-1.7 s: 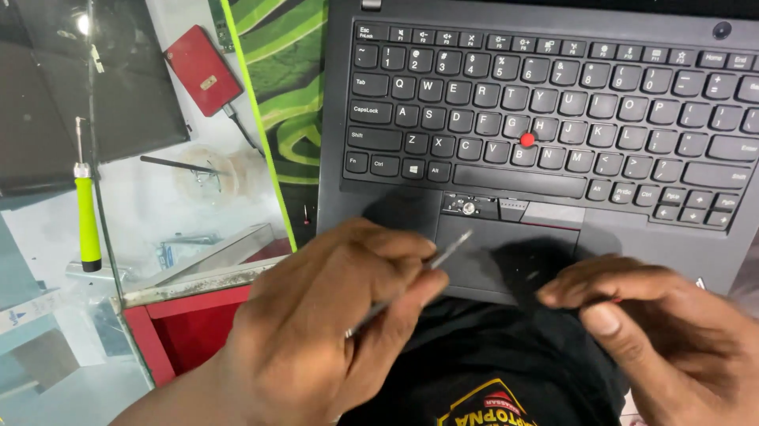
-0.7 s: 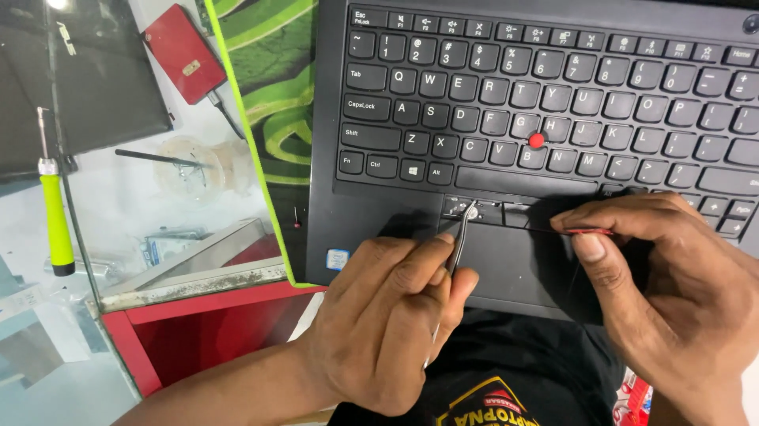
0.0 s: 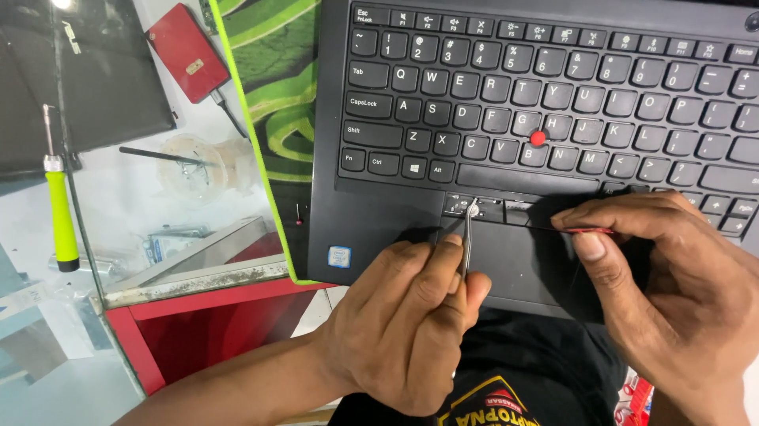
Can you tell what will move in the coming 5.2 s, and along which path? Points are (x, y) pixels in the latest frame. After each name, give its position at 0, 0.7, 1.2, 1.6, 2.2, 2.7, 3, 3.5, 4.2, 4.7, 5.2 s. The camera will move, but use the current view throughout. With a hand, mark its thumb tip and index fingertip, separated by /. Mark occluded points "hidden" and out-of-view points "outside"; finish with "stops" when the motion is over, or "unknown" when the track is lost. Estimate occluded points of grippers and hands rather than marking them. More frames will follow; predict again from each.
metal tweezers: (463, 282) (463, 284) (463, 283) (453, 292) (471, 274) (485, 277) (483, 278) (454, 290) (463, 279) stops
left hand: (488, 284)/(452, 300) (487, 294)/(451, 308) (487, 295)/(448, 315) (479, 292)/(438, 311) (490, 271)/(454, 294) (508, 291)/(466, 307) (503, 287)/(466, 301) (478, 286)/(432, 317) (485, 288)/(444, 312) stops

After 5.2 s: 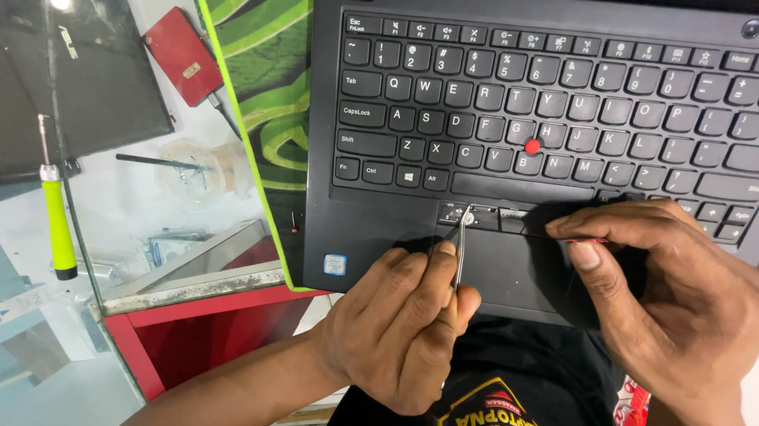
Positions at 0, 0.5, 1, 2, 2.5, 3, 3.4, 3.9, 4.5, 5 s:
metal tweezers: (457, 291) (459, 305) (468, 284) (479, 289) (426, 295) (418, 289) (415, 286) (382, 272) (259, 143) (244, 139)
black trackpad button with red stripe: (581, 239) (578, 240) (575, 241) (576, 240) (577, 240) (577, 239) (580, 238) (579, 233) (525, 270) (483, 243)
left hand: (480, 304)/(440, 325) (480, 303)/(438, 330) (489, 281)/(454, 304) (503, 307)/(462, 321) (442, 293)/(403, 324) (431, 282)/(399, 316) (414, 272)/(389, 319) (393, 268)/(368, 275) (287, 206)/(252, 138) (438, 275)/(435, 257)
right hand: (572, 232)/(575, 233) (571, 233)/(574, 233) (570, 235)/(574, 232) (570, 233)/(572, 229) (571, 232)/(575, 232) (572, 231)/(574, 232) (573, 230)/(576, 230) (573, 236)/(573, 236) (532, 290)/(531, 270) (494, 281)/(520, 241)

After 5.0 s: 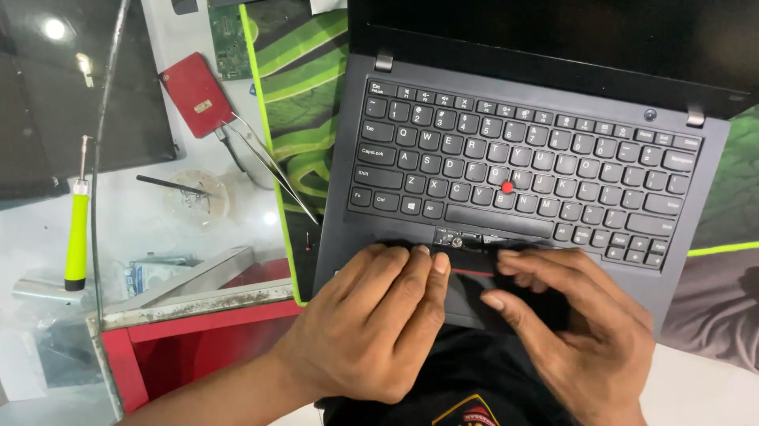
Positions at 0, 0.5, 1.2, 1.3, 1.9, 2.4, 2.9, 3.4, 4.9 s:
black ThinkPad laptop: (521, 187) (521, 187) (521, 187) (521, 187) (521, 187) (521, 187) (521, 187) (521, 187) (546, 197)
metal tweezers: (272, 169) (272, 169) (272, 169) (272, 169) (272, 169) (272, 169) (272, 169) (276, 185) (253, 197)
black trackpad button with red stripe: (472, 264) (459, 243) (461, 242) (461, 241) (459, 241) (461, 239) (465, 238) (454, 237) (454, 237)
left hand: (442, 283)/(439, 268) (432, 279)/(442, 243) (432, 253)/(445, 240) (436, 249)/(444, 240) (453, 272)/(447, 233) (438, 284)/(445, 240) (448, 287)/(452, 250) (283, 165)/(255, 154) outside
right hand: (482, 296)/(503, 262) (476, 257)/(484, 250) (490, 248)/(482, 245) (492, 254)/(482, 245) (451, 295)/(478, 250) (455, 295)/(478, 247) (423, 337)/(477, 255) (474, 300)/(478, 251) (491, 308)/(479, 260)

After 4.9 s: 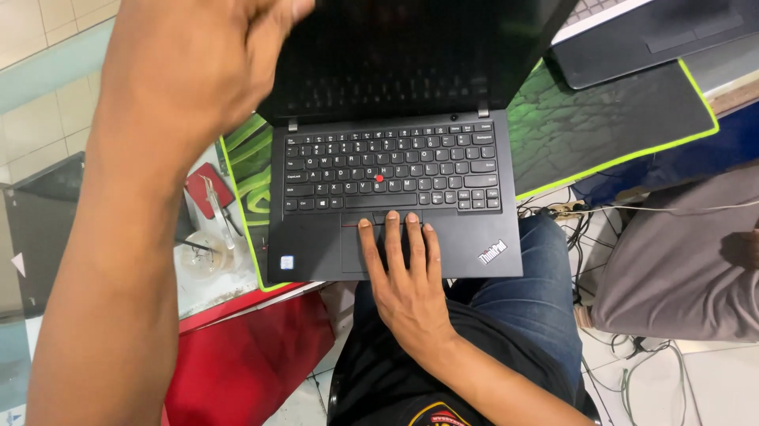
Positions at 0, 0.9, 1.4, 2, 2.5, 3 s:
black ThinkPad laptop: (391, 172) (395, 194) (391, 181) (411, 147) (404, 96) (405, 96)
white cloth: (290, 42) (290, 42) (290, 42) (290, 42) (290, 42) outside
left hand: (298, 0)/(272, 21) (362, 282)/(360, 259) (344, 237)/(322, 210) (333, 68)/(317, 85) (333, 17)/(321, 23) outside
right hand: (388, 258)/(365, 222) (446, 301)/(446, 298) (523, 218)/(524, 199) (488, 22)/outside outside outside

